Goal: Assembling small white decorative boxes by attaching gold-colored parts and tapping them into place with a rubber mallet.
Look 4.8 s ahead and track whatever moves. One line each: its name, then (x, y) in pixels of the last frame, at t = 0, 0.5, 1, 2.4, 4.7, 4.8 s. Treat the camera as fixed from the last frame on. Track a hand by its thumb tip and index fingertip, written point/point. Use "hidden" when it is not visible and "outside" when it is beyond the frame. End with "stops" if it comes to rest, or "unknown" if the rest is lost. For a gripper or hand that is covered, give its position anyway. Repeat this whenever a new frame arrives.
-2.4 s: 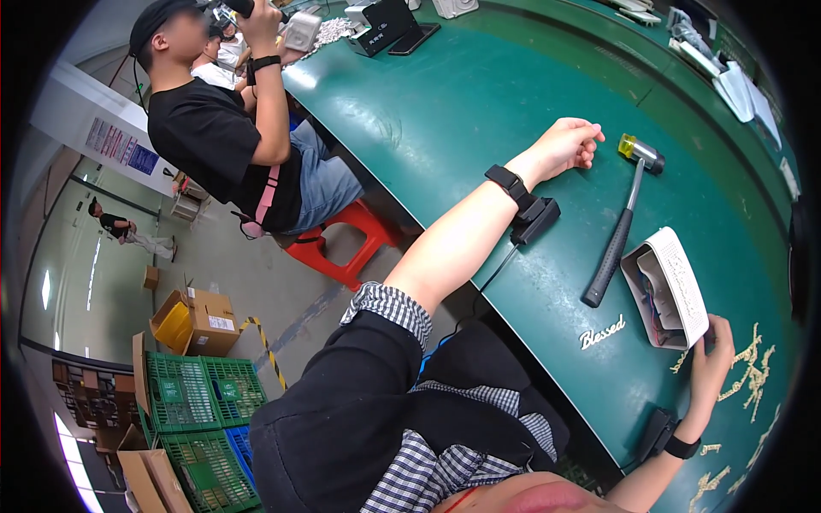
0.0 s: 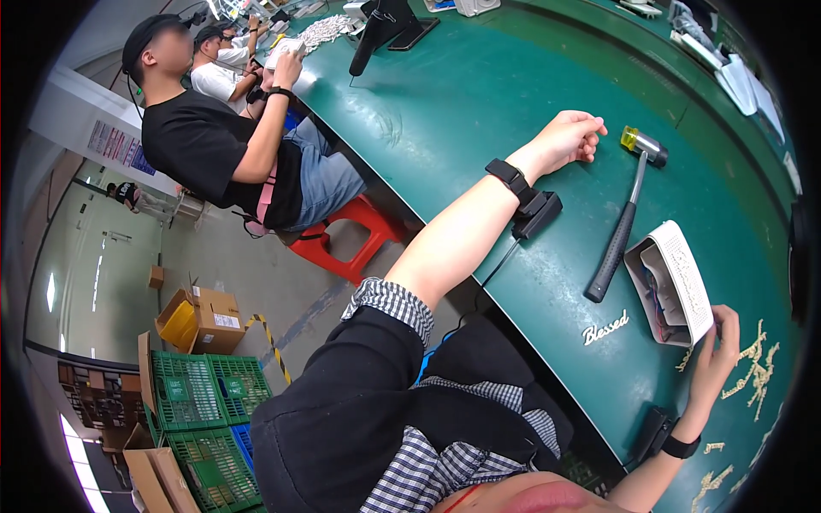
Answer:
right hand: (716, 323)/(715, 312) (720, 318)/(717, 308) (717, 320)/(719, 307) (723, 318)/(719, 307) (686, 341)/(706, 305) (687, 340)/(707, 304)

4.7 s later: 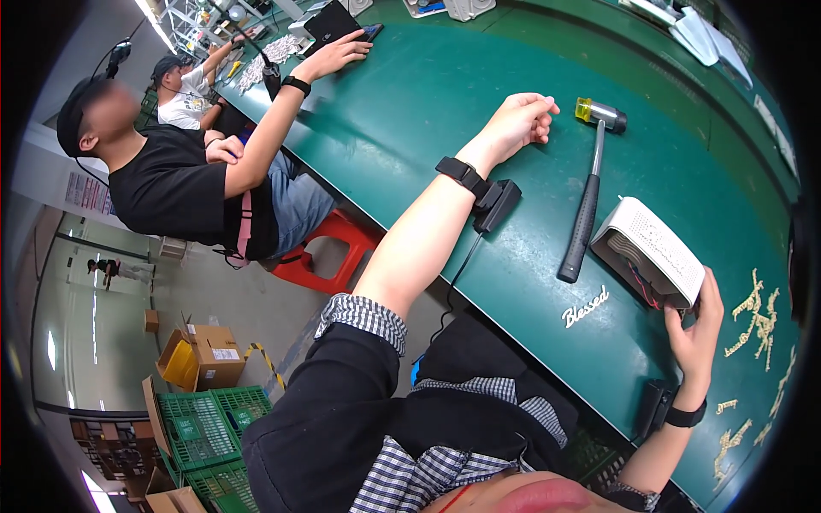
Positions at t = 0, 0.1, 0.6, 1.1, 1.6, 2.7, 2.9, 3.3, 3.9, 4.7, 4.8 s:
white perforated box: (647, 254) (646, 254) (644, 268) (639, 283) (637, 289) (631, 276) stops
white perforated box: (470, 8) (470, 8) (470, 8) outside (485, 1) (525, 147) (531, 151) (711, 204) (763, 305) (720, 266) (720, 267)
gold Blessed lettering: hidden hidden hidden hidden hidden hidden (718, 271) (731, 264) (716, 250) (693, 232) (693, 233)
left hand: (550, 99)/(555, 113) (550, 99)/(556, 112) (533, 55)/(524, 54) (478, 11)/outside outside (494, 129)/(530, 101) (498, 119)/(542, 114) (652, 184)/(670, 139) (705, 279)/(730, 293) (669, 211)/(692, 224) (669, 212)/(693, 226)
right hand: (676, 306)/(691, 266) (677, 305)/(692, 265) (672, 317)/(685, 273) (662, 328)/(672, 287) (652, 331)/(667, 293) (686, 309)/(684, 283) (718, 279)/(715, 256) (730, 282)/(750, 257) (726, 296)/(755, 256) (697, 281)/(709, 261) (697, 282)/(710, 261)

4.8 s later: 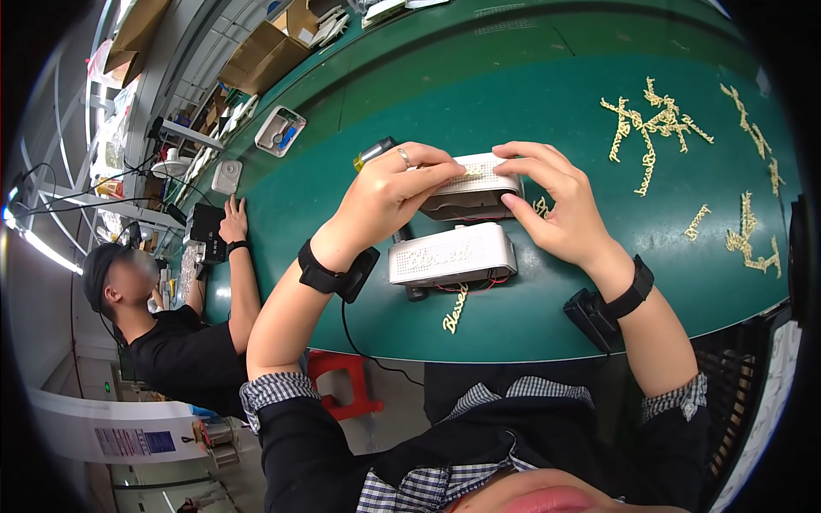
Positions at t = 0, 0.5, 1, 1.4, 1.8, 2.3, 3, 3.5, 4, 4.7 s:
white perforated box: (470, 187) (467, 186) (475, 186) (464, 186) (469, 167) (474, 164) (466, 167) (468, 170) (465, 172) (461, 175)
rubber mallet with yellow tip: (377, 154) (377, 154) (377, 154) (377, 154) (389, 213) (311, 199) (344, 206) (277, 200) (261, 217) (334, 227)
gold Blessed lettering: (467, 173) (464, 172) (467, 172) (456, 174) (461, 150) (467, 148) (458, 151) (460, 154) (457, 156) (453, 161)
left hand: (436, 184)/(460, 170) (421, 187)/(456, 176) (447, 206)/(477, 149) (393, 197)/(386, 141) (398, 253)/(379, 243) (315, 242)/(329, 247) (321, 250)/(334, 263) (292, 255)/(312, 270) (290, 265)/(311, 279) (324, 286)/(336, 302)
right hand: (517, 196)/(505, 172) (515, 196)/(500, 161) (513, 195)/(499, 152) (510, 199)/(503, 149) (506, 197)/(514, 146) (506, 203)/(519, 153) (503, 205)/(513, 156) (504, 206)/(515, 157) stops

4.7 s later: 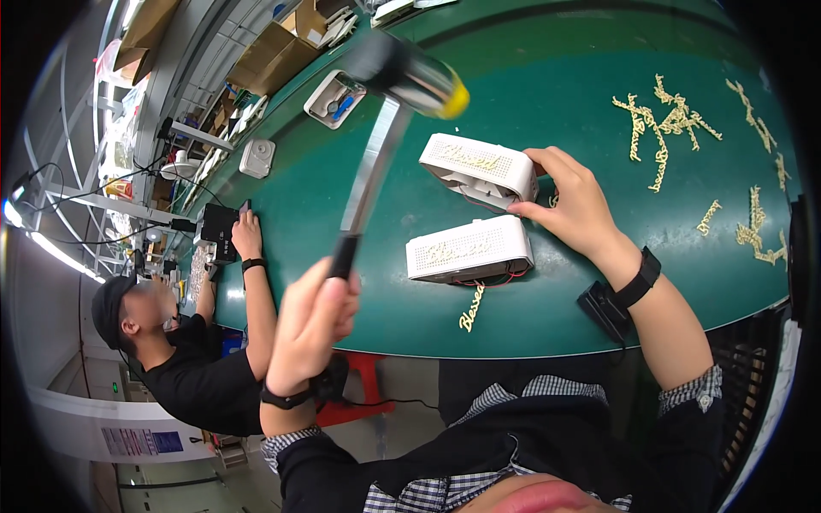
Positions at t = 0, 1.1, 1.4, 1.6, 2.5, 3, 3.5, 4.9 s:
white perforated box: (468, 250) (468, 250) (468, 250) (471, 251) (467, 252) (488, 245) (495, 54) hidden
white perforated box: (478, 171) (476, 173) (474, 174) (470, 175) (436, 200) (436, 199) (453, 10) hidden
white perforated box: (335, 99) (335, 99) (335, 99) (335, 99) (335, 99) (335, 99) (335, 99) (411, 57)
rubber mallet with yellow tip: (354, 221) (362, 226) (343, 202) (364, 220) stops
gold Blessed lettering: (471, 156) (468, 158) (467, 160) (460, 161) (443, 182) hidden hidden hidden
left hand: (345, 279)/(356, 296) (339, 260)/(349, 277) (341, 239)/(344, 251) (351, 237)/(342, 242) (325, 181)/(332, 181) stops
right hand: (518, 205)/(526, 154) (516, 206)/(523, 155) (513, 209)/(515, 164) (511, 251)/(511, 200) (488, 260)/(470, 152) (489, 220)/(429, 172) (479, 31)/(437, 4) (412, 45)/(390, 41)

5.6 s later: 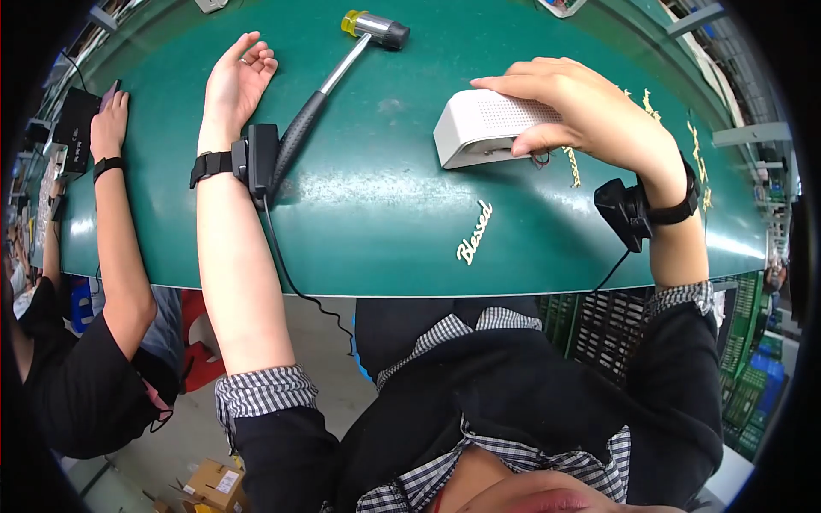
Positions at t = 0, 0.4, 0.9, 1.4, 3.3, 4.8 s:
white perforated box: (494, 127) (512, 126) stops
gold Blessed lettering: (475, 233) (470, 240) (554, 77) (581, 84) (526, 109) (505, 112)
left hand: (245, 35)/(259, 34) (244, 34)/(258, 33) (246, 35)/(258, 35) (240, 37)/(253, 38) (242, 35)/(255, 37) (426, 44)/(418, 32)
right hand: (520, 144)/(491, 82) (491, 241)/(467, 224) (573, 100)/(563, 58) (583, 96)/(582, 66) (547, 116)/(547, 83) (529, 99)/(513, 93)

